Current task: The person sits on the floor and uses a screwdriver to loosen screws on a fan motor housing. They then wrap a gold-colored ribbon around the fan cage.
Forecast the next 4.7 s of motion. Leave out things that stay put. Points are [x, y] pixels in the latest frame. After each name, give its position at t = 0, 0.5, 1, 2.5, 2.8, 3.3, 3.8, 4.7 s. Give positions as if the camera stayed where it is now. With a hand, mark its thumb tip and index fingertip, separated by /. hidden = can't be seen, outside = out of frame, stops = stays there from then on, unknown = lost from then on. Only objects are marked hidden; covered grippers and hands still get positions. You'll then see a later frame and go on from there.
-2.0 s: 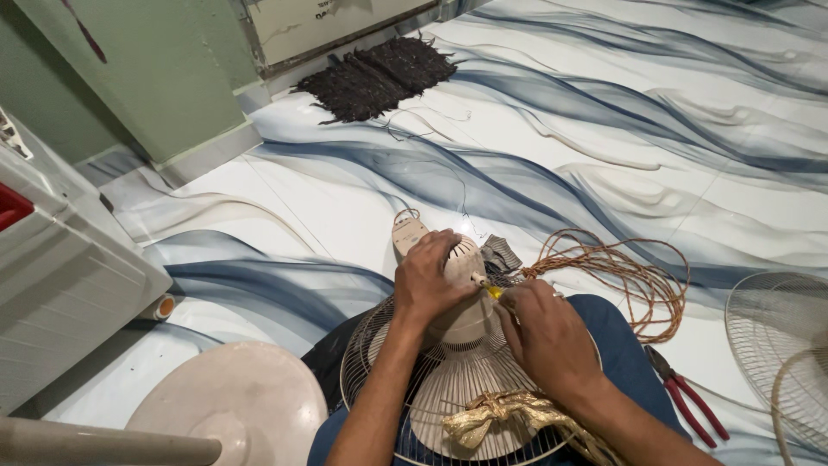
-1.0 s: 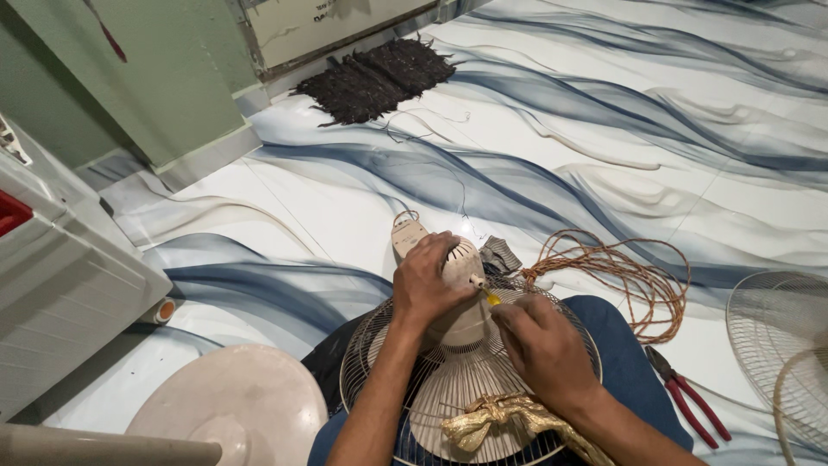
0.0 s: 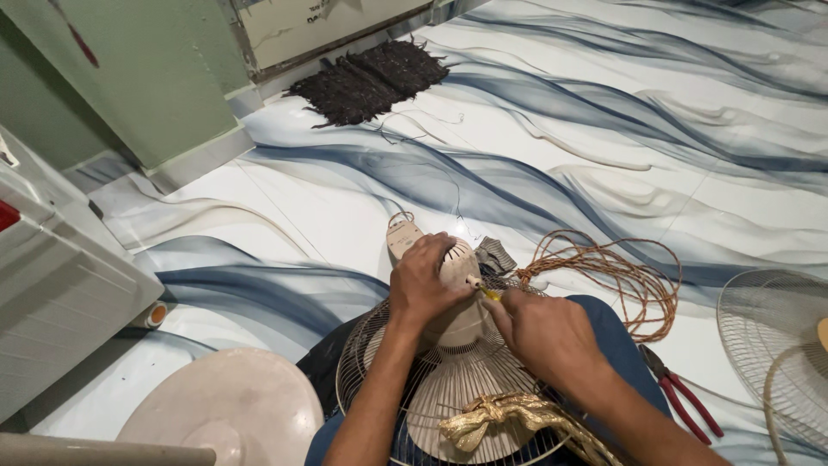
right hand: [487, 307]/[515, 315] [512, 313]/[510, 296] [495, 313]/[507, 308] [500, 308]/[505, 303] [485, 306]/[504, 298] [511, 308]/[497, 299] [507, 313]/[498, 304] [492, 310]/[493, 290]

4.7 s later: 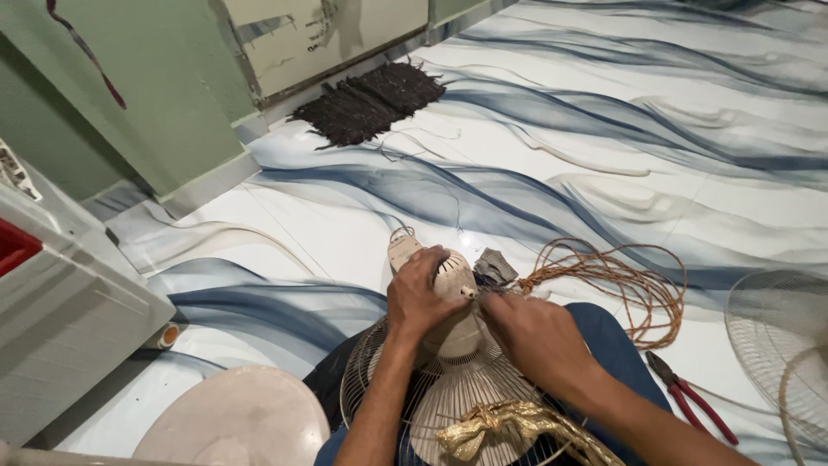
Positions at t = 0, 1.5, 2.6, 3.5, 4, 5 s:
yellow-handled screwdriver: [480, 298] [538, 288] [537, 334] [529, 330] [536, 300] [572, 331]
beige fan head with wire cage: [458, 352] [478, 351] [494, 354] [480, 356] [475, 353] [497, 359]
left hand: [469, 301]/[444, 253] [440, 310]/[407, 268] [555, 366]/[534, 350] [469, 367]/[476, 369] [442, 353]/[414, 315] [555, 336]/[540, 315]
right hand: [485, 319]/[486, 299] [538, 290]/[530, 279] [540, 330]/[521, 317] [524, 338]/[518, 330] [528, 310]/[524, 299] [588, 324]/[566, 332]

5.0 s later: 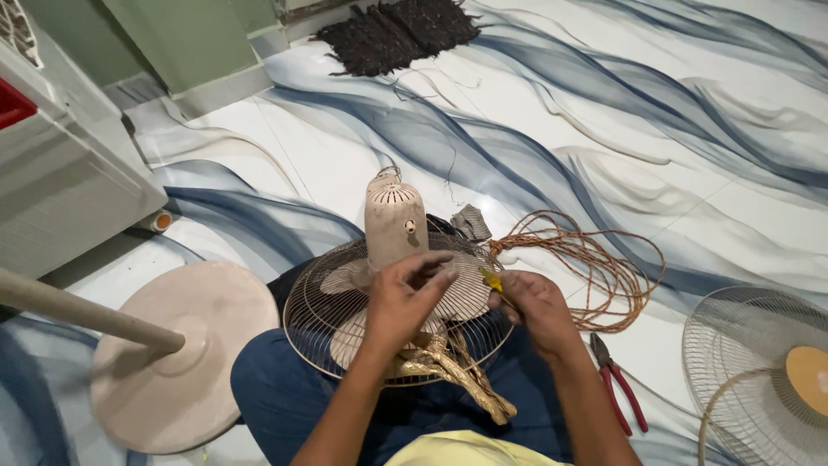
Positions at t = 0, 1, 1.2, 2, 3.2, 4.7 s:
yellow-handled screwdriver: [493, 281] [482, 292] [481, 290] [492, 288] [458, 268] [417, 251]
left hand: [454, 272]/[452, 253] [459, 268]/[458, 263] [458, 269]/[456, 263] [438, 261]/[448, 248] [410, 218]/[395, 187] [409, 212]/[391, 179]
right hand: [508, 277]/[490, 282] [496, 294]/[484, 298] [496, 296]/[485, 295] [495, 299]/[495, 285] [446, 269]/[447, 253] [419, 267]/[421, 260]

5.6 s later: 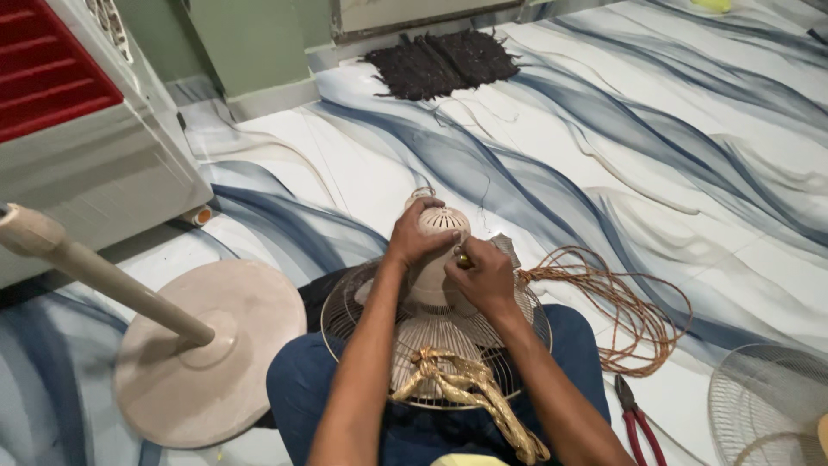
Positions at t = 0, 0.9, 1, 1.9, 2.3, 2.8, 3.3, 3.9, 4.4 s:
yellow-handled screwdriver: [463, 259] [466, 258] [469, 260] [488, 288] [467, 281] [468, 275] [466, 269] [464, 273] [474, 275]
left hand: [457, 237]/[440, 208] [453, 236]/[437, 206] [453, 236]/[438, 205] [451, 253]/[440, 204] stops
right hand: [453, 260]/[465, 256] [448, 260]/[461, 250] [447, 261]/[460, 250] [494, 302]/[495, 291] [472, 315]/[467, 306] [474, 304]/[467, 293] [477, 292]/[468, 273] [467, 303]/[452, 283] [478, 287]/[487, 269]

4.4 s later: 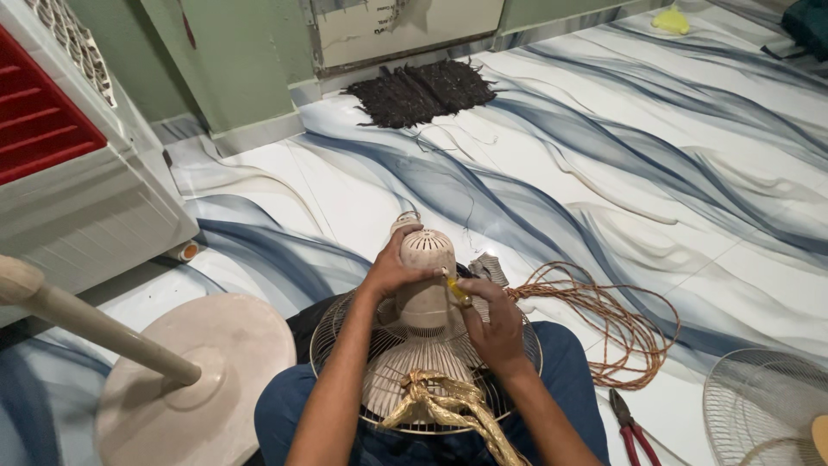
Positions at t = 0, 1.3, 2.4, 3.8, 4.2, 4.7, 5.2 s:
right hand: [461, 302]/[469, 284] [448, 309]/[461, 291] [445, 309]/[458, 298] [450, 317]/[451, 307] [446, 312]/[456, 299] [451, 311]/[462, 298] [449, 312]/[448, 298]

